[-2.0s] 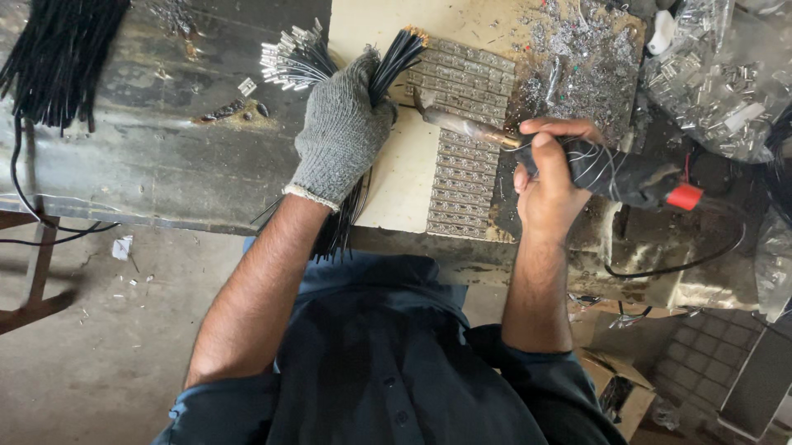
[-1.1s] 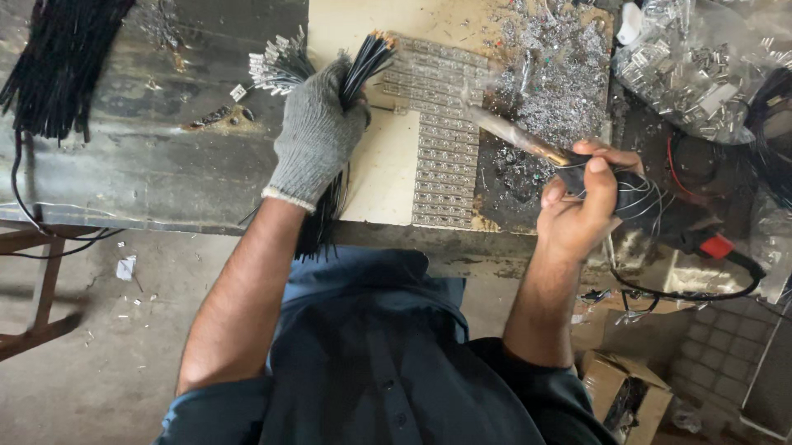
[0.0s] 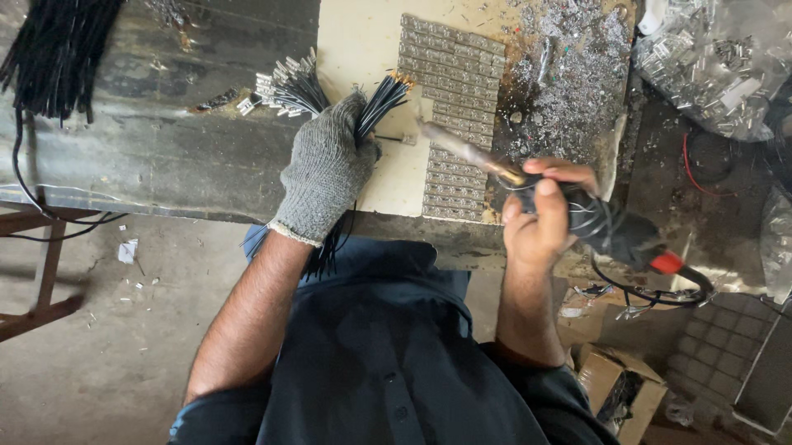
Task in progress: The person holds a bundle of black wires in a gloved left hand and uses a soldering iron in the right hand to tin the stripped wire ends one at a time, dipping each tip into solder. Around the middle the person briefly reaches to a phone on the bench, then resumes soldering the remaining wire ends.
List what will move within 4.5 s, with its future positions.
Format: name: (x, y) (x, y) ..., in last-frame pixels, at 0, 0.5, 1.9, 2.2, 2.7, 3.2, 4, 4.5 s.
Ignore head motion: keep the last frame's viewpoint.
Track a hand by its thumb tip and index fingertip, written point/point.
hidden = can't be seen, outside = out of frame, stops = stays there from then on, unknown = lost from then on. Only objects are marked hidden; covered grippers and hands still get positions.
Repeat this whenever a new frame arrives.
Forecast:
bundle of black wires with soldered boards: (338, 146) (213, 97) (330, 123) (350, 107) (356, 106) (353, 103) (296, 168) (297, 175)
black soldering iron with red end: (554, 198) (630, 226) (647, 184) (585, 152) (560, 144) (561, 150) (638, 205) (631, 178)
left hand: (370, 141)/(357, 96) (235, 63)/(240, 35) (364, 100)/(365, 92) (387, 87)/(379, 74) (392, 89)/(374, 44) (387, 90)/(373, 53) (335, 164)/(343, 146) (329, 176)/(340, 152)
right hand: (548, 184)/(555, 175) (644, 212)/(651, 203) (657, 173)/(666, 162) (587, 138)/(594, 130) (549, 127)/(560, 122) (559, 131)/(569, 124) (643, 191)/(648, 186) (629, 158)/(639, 155)

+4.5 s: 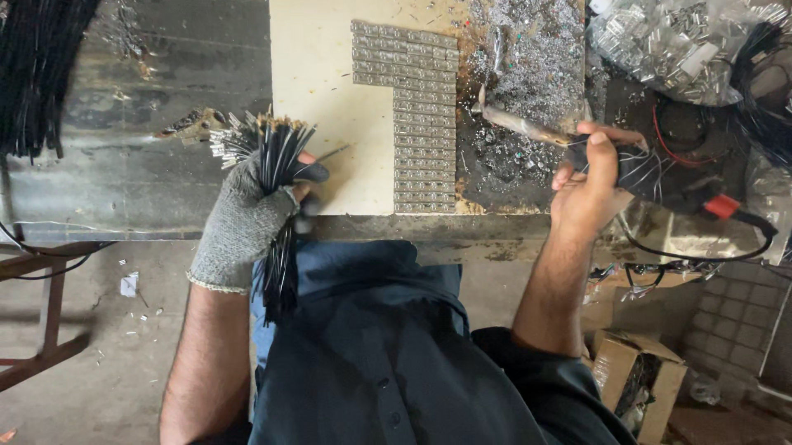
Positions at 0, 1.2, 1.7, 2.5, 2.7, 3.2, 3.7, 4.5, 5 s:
bundle of black wires with soldered boards: (272, 192) (317, 223) (322, 225) (157, 182) (266, 209) (279, 210) (317, 217) (335, 215) (333, 212)
black soldering iron with red end: (604, 158) (538, 256) (524, 275) (622, 243) (633, 214) (609, 150) (622, 209) (536, 257) (576, 255)
left hand: (304, 189)/(312, 165) (356, 215)/(347, 209) (355, 222)/(346, 200) (218, 165)/(208, 147) (304, 205)/(309, 178) (314, 200)/(311, 178) (354, 214)/(347, 199) (361, 217)/(357, 187) (359, 218)/(355, 189)
right hand: (599, 138)/(609, 134) (534, 249)/(535, 235) (503, 267)/(517, 257) (636, 235)/(640, 220) (637, 198)/(636, 188) (606, 134)/(613, 130) (629, 192)/(636, 185) (520, 247)/(530, 236) (580, 246)/(578, 231)

